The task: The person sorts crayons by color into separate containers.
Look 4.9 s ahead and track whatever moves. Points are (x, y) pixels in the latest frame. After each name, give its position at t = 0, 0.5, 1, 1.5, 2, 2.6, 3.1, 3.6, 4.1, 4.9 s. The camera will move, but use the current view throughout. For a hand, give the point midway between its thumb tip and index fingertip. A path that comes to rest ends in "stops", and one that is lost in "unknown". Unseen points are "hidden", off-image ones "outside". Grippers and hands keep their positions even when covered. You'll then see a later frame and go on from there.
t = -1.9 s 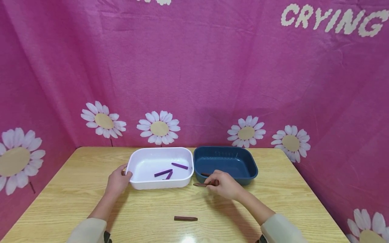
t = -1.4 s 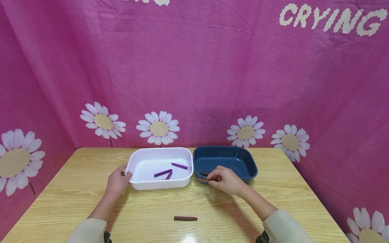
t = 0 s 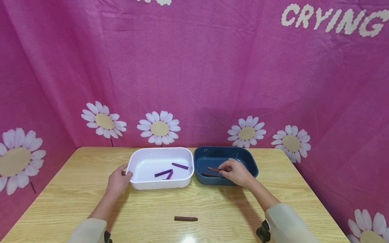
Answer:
brown crayon: (216, 170) (215, 169) (213, 167) (212, 169) (211, 170) (210, 174) stops
right hand: (221, 170) (219, 168) (217, 167) (215, 167) (215, 169) (215, 168) (217, 167) (217, 166) (215, 168) (206, 186)

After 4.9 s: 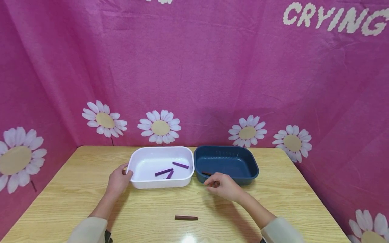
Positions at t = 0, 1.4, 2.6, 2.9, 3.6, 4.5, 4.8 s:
brown crayon: (186, 218) (186, 218) (191, 213) (199, 200) (215, 176) (219, 168) (218, 168)
right hand: (207, 185) (191, 215) (196, 210) (203, 198) (219, 175) (223, 167) (222, 167)

